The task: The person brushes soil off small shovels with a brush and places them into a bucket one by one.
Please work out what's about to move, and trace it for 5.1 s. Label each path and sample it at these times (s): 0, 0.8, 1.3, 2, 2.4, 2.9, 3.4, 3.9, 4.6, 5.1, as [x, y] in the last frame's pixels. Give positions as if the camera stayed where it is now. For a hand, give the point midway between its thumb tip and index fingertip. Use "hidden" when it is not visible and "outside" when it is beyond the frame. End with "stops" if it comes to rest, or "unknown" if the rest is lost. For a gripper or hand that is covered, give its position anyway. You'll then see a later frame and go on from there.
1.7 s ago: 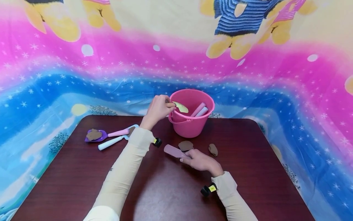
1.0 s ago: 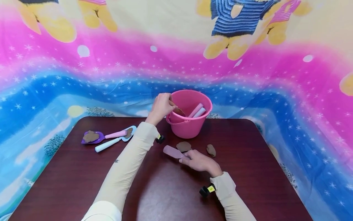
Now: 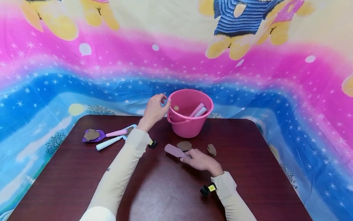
purple shovel with pink handle: [104, 136] [104, 136] [98, 136] [95, 138] [88, 135] [84, 134] [83, 136] [83, 132] [114, 134] [147, 142]
mauve cleaning brush: [178, 153] [178, 152] [178, 152] [177, 152] [177, 153] [177, 153] [177, 153] [178, 153] [182, 144] [181, 138]
left hand: [171, 101] [124, 128] [123, 131] [120, 134] [109, 139] [91, 148] [77, 149] [76, 144] [108, 140] [141, 146]

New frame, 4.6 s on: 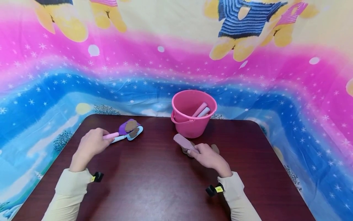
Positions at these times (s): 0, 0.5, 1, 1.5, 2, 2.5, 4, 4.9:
purple shovel with pink handle: [121, 132] [152, 140] [169, 145] [168, 141] [170, 141] [164, 137] [172, 137] [171, 136]
mauve cleaning brush: [186, 144] [185, 137] [180, 140] [177, 142] [180, 142] [193, 137] [181, 138] [182, 137]
left hand: [114, 139] [145, 145] [161, 149] [167, 146] [165, 146] [159, 143] [167, 143] [167, 140]
right hand: [192, 157] [189, 152] [183, 153] [182, 156] [183, 155] [197, 150] [186, 153] [188, 152]

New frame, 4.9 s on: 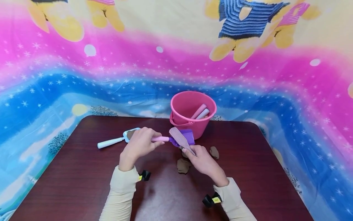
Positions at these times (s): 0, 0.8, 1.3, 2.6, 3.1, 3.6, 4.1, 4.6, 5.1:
purple shovel with pink handle: [170, 139] [165, 138] [162, 137] [171, 140] [169, 140] [166, 138] [163, 137] [159, 136] [163, 135]
mauve cleaning brush: [181, 140] [188, 136] [191, 134] [180, 140] [180, 140] [184, 138] [190, 136] [191, 135] [192, 133]
left hand: [166, 142] [159, 140] [154, 139] [166, 144] [160, 144] [158, 141] [155, 139] [151, 138] [155, 144]
right hand: [187, 155] [191, 150] [196, 150] [186, 155] [186, 156] [188, 153] [195, 151] [197, 150] [197, 149]

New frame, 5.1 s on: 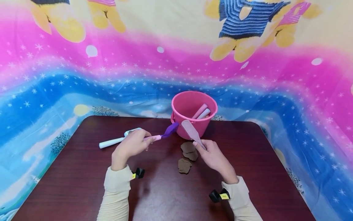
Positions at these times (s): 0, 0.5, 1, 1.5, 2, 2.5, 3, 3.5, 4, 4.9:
purple shovel with pink handle: [164, 135] [166, 136] [169, 136] [172, 136] [173, 138] [169, 136] [165, 134] [163, 133] [163, 133] [171, 136]
mauve cleaning brush: [193, 133] [193, 133] [191, 133] [189, 134] [184, 136] [183, 137] [187, 134] [191, 131] [195, 129] [181, 135]
left hand: [156, 144] [157, 143] [159, 146] [162, 146] [164, 147] [159, 146] [156, 145] [156, 143] [155, 144] [164, 145]
right hand: [198, 148] [197, 149] [195, 149] [193, 149] [188, 152] [186, 152] [191, 151] [196, 148] [199, 145] [186, 153]

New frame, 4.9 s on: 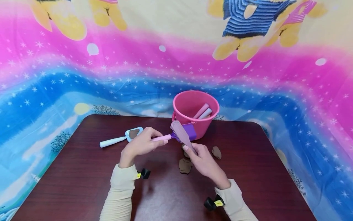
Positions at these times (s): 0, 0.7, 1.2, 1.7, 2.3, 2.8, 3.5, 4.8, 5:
purple shovel with pink handle: [173, 136] [170, 135] [167, 134] [165, 133] [167, 133] [172, 136] [167, 135] [157, 127] [160, 123]
mauve cleaning brush: [183, 135] [187, 133] [191, 132] [195, 130] [191, 130] [182, 136] [189, 132] [188, 137] [185, 146]
left hand: [165, 145] [164, 145] [161, 143] [159, 142] [160, 143] [167, 145] [162, 143] [152, 136] [155, 133]
right hand: [188, 153] [192, 151] [195, 148] [199, 146] [195, 147] [187, 154] [194, 149] [193, 152] [192, 159]

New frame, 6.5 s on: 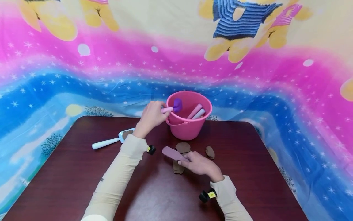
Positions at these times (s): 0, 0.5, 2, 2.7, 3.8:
purple shovel with pink handle: [174, 108] [172, 108] [189, 112] stops
light blue shovel: [116, 140] [116, 140] [116, 140] [116, 140] [136, 146]
mauve cleaning brush: [175, 155] [175, 156] [176, 155] [176, 154] [177, 147]
left hand: [172, 110] [173, 104] [147, 112] [113, 142] [133, 148]

